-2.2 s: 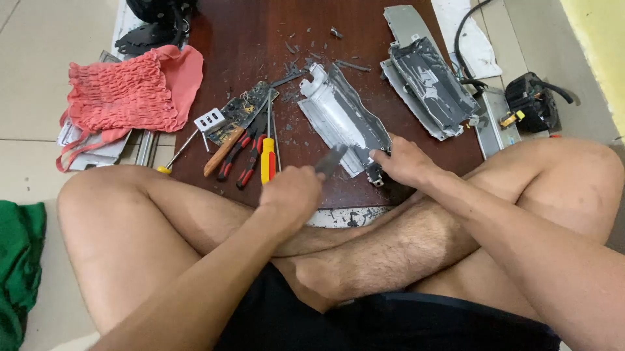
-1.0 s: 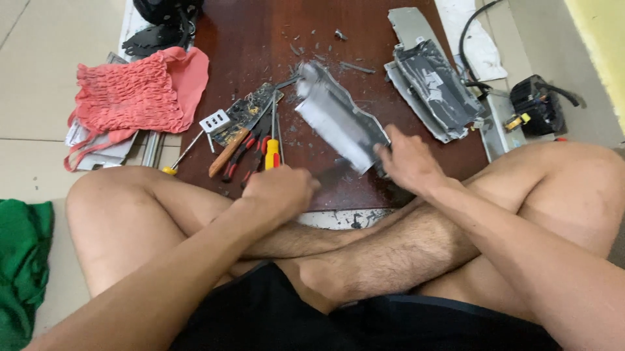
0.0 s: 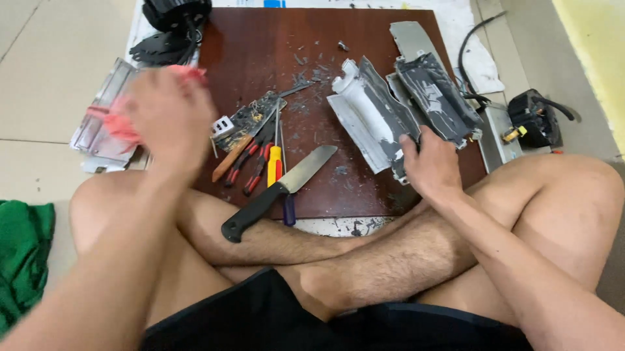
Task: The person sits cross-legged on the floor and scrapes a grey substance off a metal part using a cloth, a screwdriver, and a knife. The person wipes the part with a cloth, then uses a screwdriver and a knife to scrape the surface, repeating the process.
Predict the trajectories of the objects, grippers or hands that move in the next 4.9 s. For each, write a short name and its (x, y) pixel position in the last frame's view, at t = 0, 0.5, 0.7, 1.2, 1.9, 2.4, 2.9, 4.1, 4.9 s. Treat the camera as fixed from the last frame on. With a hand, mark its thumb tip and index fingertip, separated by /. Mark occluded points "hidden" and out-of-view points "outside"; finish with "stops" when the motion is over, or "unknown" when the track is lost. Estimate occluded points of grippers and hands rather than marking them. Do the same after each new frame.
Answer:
grey-coated metal part: (376, 117) (370, 138) (366, 137) (361, 140) (351, 138) (350, 136) (357, 138) (357, 148) (359, 144)
pink cloth: (151, 102) (304, 153) (287, 153) (293, 164) (302, 180) (300, 183) (302, 170) (308, 168) (323, 184)
left hand: (192, 82)/(176, 79) (350, 173)/(355, 170) (347, 170)/(351, 168) (350, 186)/(356, 180) (369, 197)/(372, 195) (361, 205)/(359, 188) (328, 146)/(325, 143) (332, 157)/(337, 153) (320, 135)/(323, 132)
right hand: (407, 139)/(424, 132) (398, 160)/(403, 154) (399, 157)/(405, 150) (392, 162)/(398, 156) (390, 166)/(395, 163) (388, 168)/(393, 165) (386, 166)/(392, 163) (382, 176)/(389, 174) (388, 181)/(395, 179)

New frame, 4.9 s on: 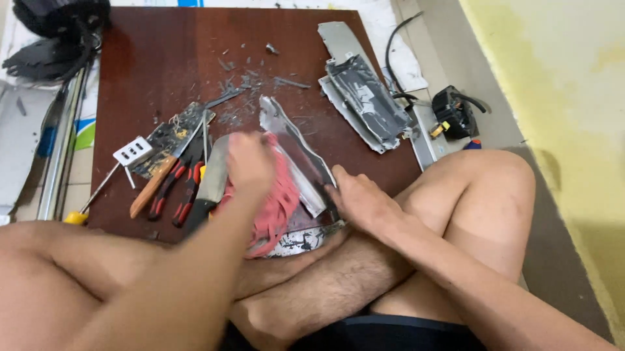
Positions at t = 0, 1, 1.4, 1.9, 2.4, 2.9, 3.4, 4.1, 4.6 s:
large black-handled knife: (205, 200) (205, 200) (205, 200) (205, 200) (174, 160) (178, 197) (173, 201) (110, 155) (95, 169)
pink cloth: (266, 200) (277, 218) (167, 129) (59, 133) stops
left hand: (258, 146)/(261, 142) (278, 176)/(284, 178) (66, 81)/(64, 76) (188, 166)/(175, 168) (191, 155)/(186, 149) (210, 180)/(193, 184) (204, 180)/(185, 185) (123, 150)/(116, 140) (156, 153)/(152, 147)
right hand: (331, 192)/(339, 188) (334, 183)/(337, 174) (337, 182)/(340, 167) (341, 178)/(347, 164) (342, 175)/(342, 162) (338, 178)/(344, 158) (340, 177)/(346, 154) stops

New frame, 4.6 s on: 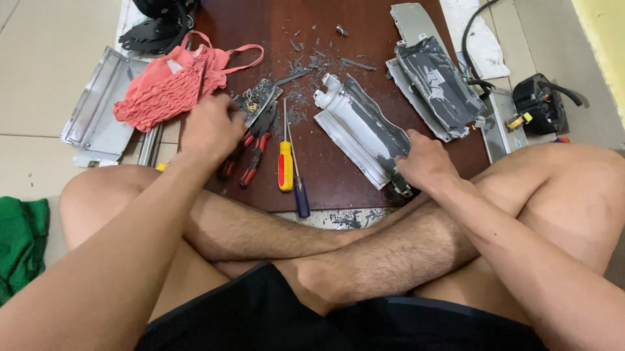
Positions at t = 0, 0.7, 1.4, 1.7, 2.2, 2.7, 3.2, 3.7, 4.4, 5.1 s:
grey-coated metal part: (362, 131) (359, 131) (355, 134) stops
wooden-handled knife: (244, 129) (254, 152) (255, 150) (264, 155) (254, 135) (254, 141) (251, 146) (257, 146) (257, 150) (284, 172)
left hand: (237, 118)/(234, 112) (283, 137)/(271, 144) (283, 140)/(265, 149) (289, 143)/(274, 154) (292, 125)/(285, 125) (294, 127)/(285, 129) (290, 137)/(281, 135) (295, 132)/(286, 138) (296, 137)/(285, 140) (315, 159)/(313, 163)
right hand: (402, 157)/(411, 132) (396, 158)/(408, 133) (394, 159)/(401, 136) (393, 159)/(398, 140) (391, 159)/(396, 142) (392, 157)/(402, 135) (390, 158)/(400, 134) (390, 159)/(400, 135) (391, 160)/(399, 138) (390, 161)/(396, 144)

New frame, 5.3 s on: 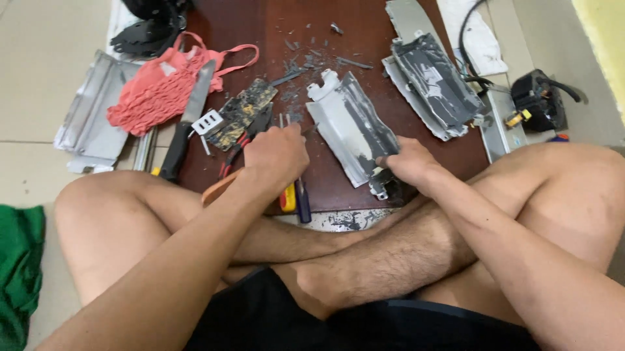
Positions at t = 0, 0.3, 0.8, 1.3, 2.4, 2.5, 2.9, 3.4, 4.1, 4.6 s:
grey-coated metal part: (352, 129) (347, 132) (350, 130) (350, 130) (376, 151) (372, 149) (375, 149) (380, 159) stops
wooden-handled knife: (259, 166) (208, 169) (211, 156) stops
blue-handled screwdriver: (300, 185) (300, 185) (280, 189) (281, 190) (276, 179) (278, 178) (262, 224) (280, 256) (290, 267) (305, 255)
left hand: (293, 146)/(290, 146) (234, 152)/(234, 142) (296, 181)/(275, 169) (280, 182)/(270, 170) (306, 191)/(289, 181) (302, 190)/(285, 179) (286, 203)/(284, 196) (296, 236)/(297, 211) (307, 237)/(303, 235) (306, 238)/(303, 239)
right hand: (375, 161)/(381, 151) (390, 142)/(396, 134) (305, 161)/(293, 193) (308, 171)/(310, 182) (355, 162)/(353, 166) (343, 153)/(343, 164) (318, 174)/(340, 108) (334, 178)/(341, 129) (333, 183)/(339, 129) (333, 185)/(339, 132)

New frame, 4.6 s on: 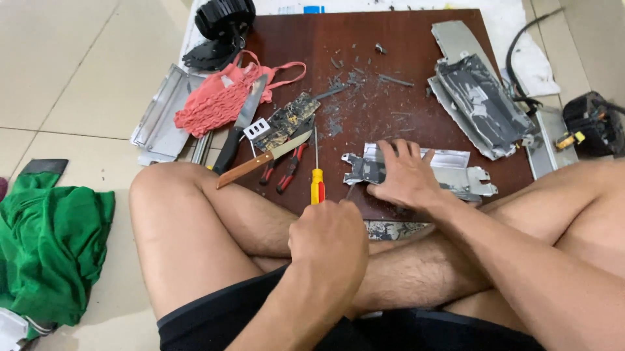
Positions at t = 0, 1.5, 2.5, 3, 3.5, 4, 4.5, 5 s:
blue-handled screwdriver: (344, 204) (345, 196) (351, 192) (345, 204) (333, 201) (331, 198) (338, 188) (327, 192)
left hand: (343, 232)/(340, 233) (332, 225)/(336, 220) (347, 225)/(350, 228) (338, 234)/(337, 229) (333, 220)/(329, 222) (331, 224)/(326, 219) (340, 213)/(339, 212) (324, 214)/(326, 216)
right hand: (373, 192)/(381, 143) (369, 184)/(382, 143) (369, 187)/(381, 143) (351, 199)/(370, 146) (349, 198)/(366, 149) (348, 196)/(370, 147) (353, 191)/(370, 149) (350, 192)/(367, 149)

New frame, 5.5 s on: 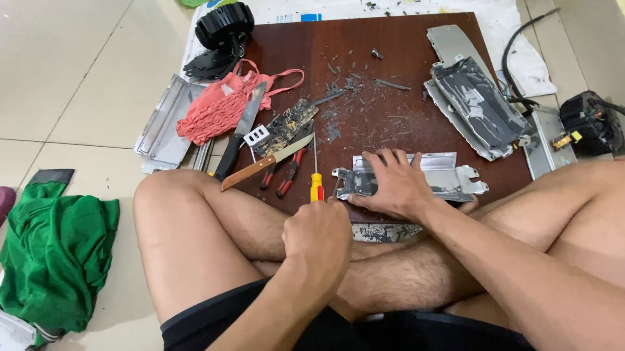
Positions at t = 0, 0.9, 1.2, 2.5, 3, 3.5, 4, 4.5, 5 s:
grey-coated metal part: (409, 177) (408, 177) (408, 179) (442, 173) stops
left hand: (331, 216)/(329, 218) (341, 212)/(339, 212) (342, 225)/(340, 219) (370, 211)/(369, 195) (371, 209)/(372, 205) (366, 211)/(367, 211) (356, 214)/(351, 212) (354, 209)/(346, 210) (359, 217)/(356, 214)
right hand: (351, 197)/(366, 156) (354, 196)/(365, 155) (352, 195)/(367, 156) (377, 187)/(397, 151) (379, 184)/(396, 148) (380, 187)/(396, 149) stops

